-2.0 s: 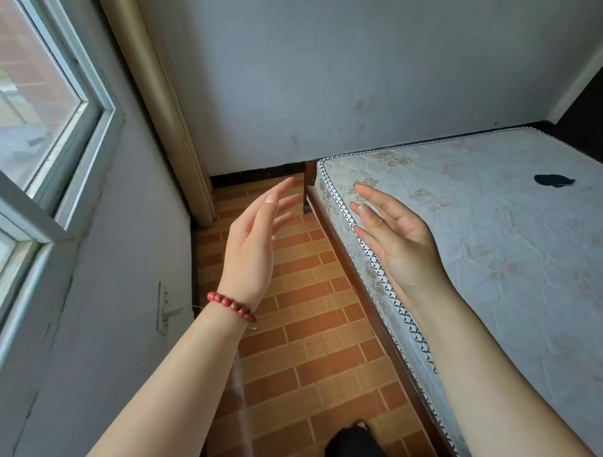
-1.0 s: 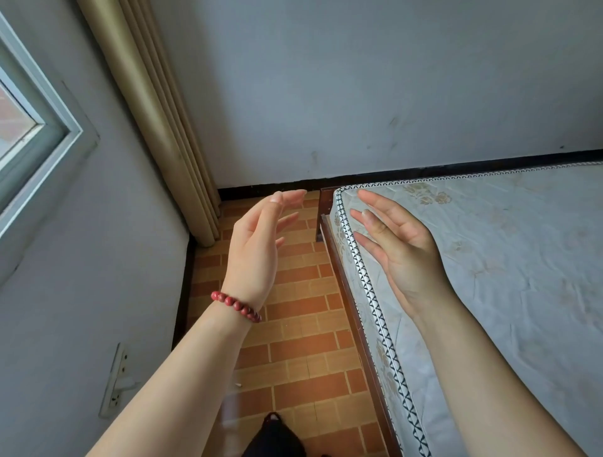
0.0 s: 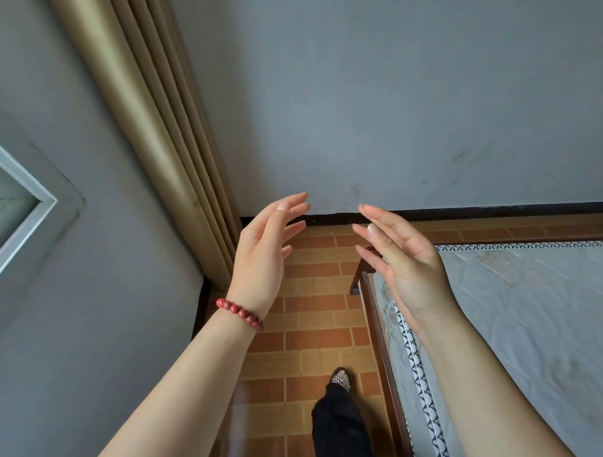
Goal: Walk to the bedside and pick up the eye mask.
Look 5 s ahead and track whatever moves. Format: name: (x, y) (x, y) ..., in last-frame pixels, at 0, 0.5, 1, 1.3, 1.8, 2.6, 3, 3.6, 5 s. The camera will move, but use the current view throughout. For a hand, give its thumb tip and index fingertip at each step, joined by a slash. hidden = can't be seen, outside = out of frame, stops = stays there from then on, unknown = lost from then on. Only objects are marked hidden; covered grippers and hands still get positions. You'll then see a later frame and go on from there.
left hand: (283, 200)/(312, 192) (342, 89)/(357, 88) (336, 55)/(350, 56) (336, 20)/(350, 23) (363, 20)/(374, 21) (490, 15)/(502, 16) (555, 22)/(565, 24) outside outside
right hand: (372, 232)/(362, 208) (395, 109)/(386, 102) (378, 68)/(372, 65) (370, 38)/(368, 37) (389, 28)/(390, 28) (506, 28)/(508, 31) (571, 35)/(574, 40) outside outside

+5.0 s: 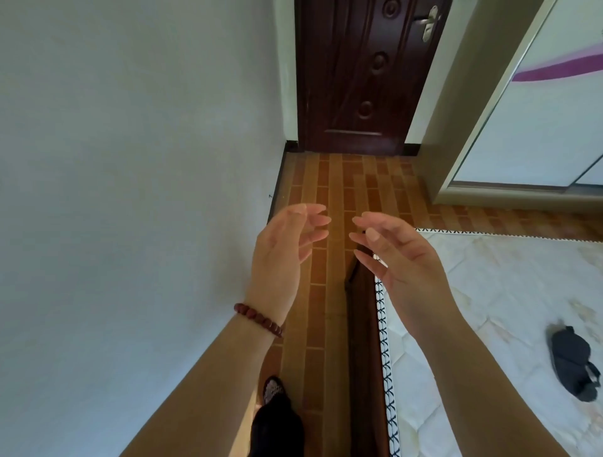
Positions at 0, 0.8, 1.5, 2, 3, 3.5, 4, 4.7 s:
left hand: (304, 204)/(329, 211) (289, 76)/(302, 79) (356, 24)/(365, 27) (394, 13)/(402, 14) (518, 10)/(522, 18) outside outside outside
right hand: (370, 234)/(359, 219) (323, 84)/(320, 79) (380, 37)/(378, 39) (414, 20)/(411, 22) (524, 20)/(525, 18) outside outside outside

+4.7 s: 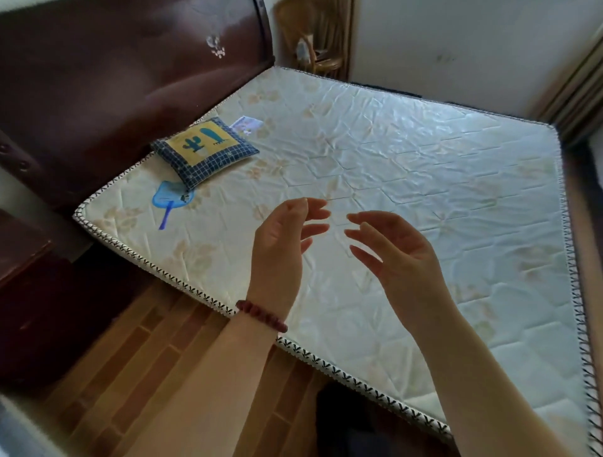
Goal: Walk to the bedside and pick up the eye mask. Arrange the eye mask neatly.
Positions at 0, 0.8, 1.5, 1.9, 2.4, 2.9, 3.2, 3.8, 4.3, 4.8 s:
blue and black eye mask: (404, 258) (404, 258) (404, 258) (404, 258) (409, 255) (401, 258) (396, 261) (393, 264) (388, 278) (387, 281)
left hand: (301, 200)/(330, 207) (431, 121)/(447, 127) (430, 198)/(433, 199) (412, 234)/(417, 230) (398, 256)/(404, 251) (392, 257)/(395, 254) (388, 259)/(390, 257) (375, 267)/(385, 264) (383, 268)/(382, 265) (377, 272)/(381, 264)
right hand: (364, 230)/(360, 219) (457, 142)/(462, 135) (436, 204)/(439, 200) (421, 235)/(422, 232) (410, 262)/(407, 250) (403, 274)/(401, 256) (400, 276)/(397, 262) (395, 274)/(391, 270) (399, 275)/(399, 274) (398, 276)/(400, 276)

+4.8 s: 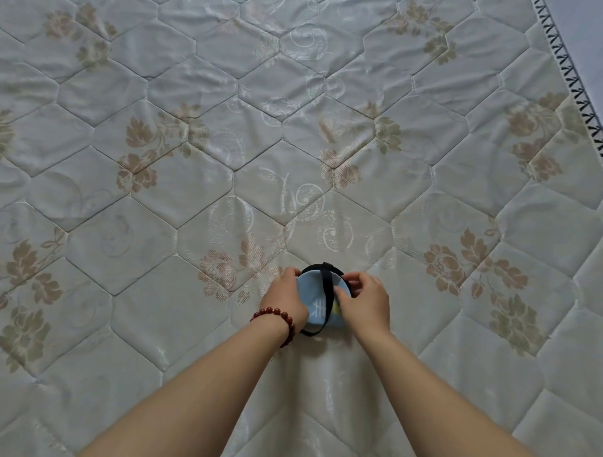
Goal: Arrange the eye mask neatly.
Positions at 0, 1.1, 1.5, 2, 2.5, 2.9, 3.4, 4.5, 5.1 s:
blue and black eye mask: (321, 297) (337, 304) (338, 306) (340, 307) (324, 312) (322, 311) (319, 313) (319, 316) (320, 319)
left hand: (297, 302)/(299, 273) (302, 288)/(304, 282) (309, 301)/(313, 294) (312, 311)/(307, 317) (305, 291)/(309, 277) (295, 290)/(306, 275) (299, 290)/(305, 275) (309, 297)/(306, 291) (306, 294)/(304, 290)
right hand: (339, 287)/(342, 280) (362, 295)/(352, 281) (366, 296)/(355, 284) (368, 298)/(357, 287) (343, 293)/(336, 286) (333, 291)/(334, 276) (319, 280)/(322, 285) (332, 275)/(328, 295) (330, 291)/(319, 290)

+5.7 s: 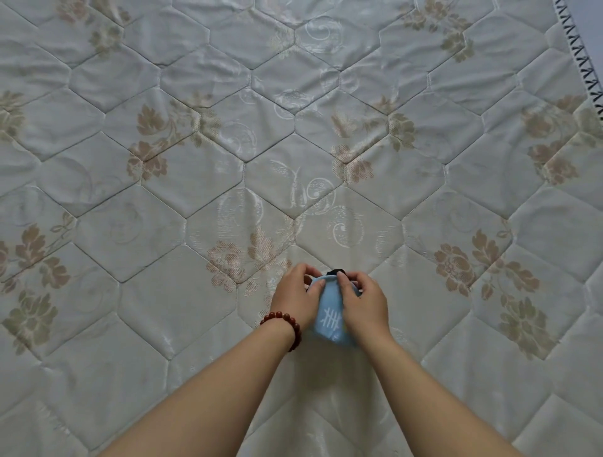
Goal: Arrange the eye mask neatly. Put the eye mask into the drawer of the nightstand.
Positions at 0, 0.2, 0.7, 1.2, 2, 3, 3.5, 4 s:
blue and black eye mask: (331, 310) (332, 305) (354, 277) (445, 269) hidden hidden hidden hidden
left hand: (321, 277)/(320, 276) (319, 266)/(316, 260) (341, 224)/(341, 214) (419, 139)/(422, 108) unknown
right hand: (339, 273)/(337, 278) (340, 267)/(337, 264) (359, 225)/(361, 226) (468, 146)/(470, 131) unknown

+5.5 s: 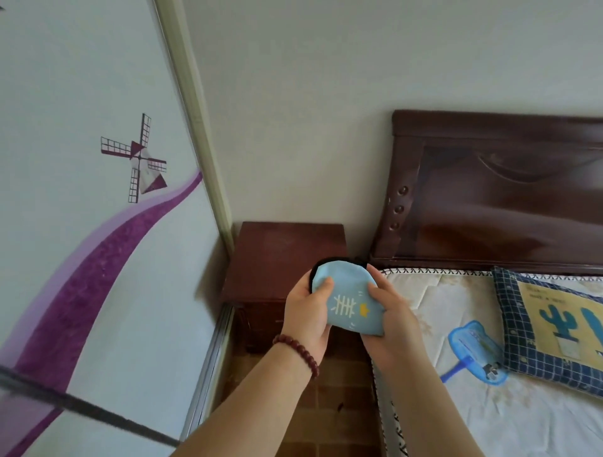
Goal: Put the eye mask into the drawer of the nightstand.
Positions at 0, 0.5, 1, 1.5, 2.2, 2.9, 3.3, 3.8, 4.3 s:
blue and black eye mask: (347, 296) (283, 257) (290, 243) (286, 266) (289, 313) (290, 327) (285, 325) (280, 329) (279, 332)
left hand: (332, 278)/(339, 269) (275, 239)/(281, 236) (278, 226)/(281, 222) (284, 254)/(280, 249) (282, 303)/(283, 297) (285, 322)/(286, 316) (281, 318)/(282, 314) (274, 323)/(275, 319) (273, 326)/(275, 323)
right hand: (364, 286)/(363, 267) (293, 247)/(295, 236) (306, 226)/(299, 222) (300, 255)/(295, 249) (298, 306)/(295, 298) (296, 321)/(294, 314) (300, 321)/(294, 319) (295, 325)/(292, 323) (293, 326)/(290, 324)

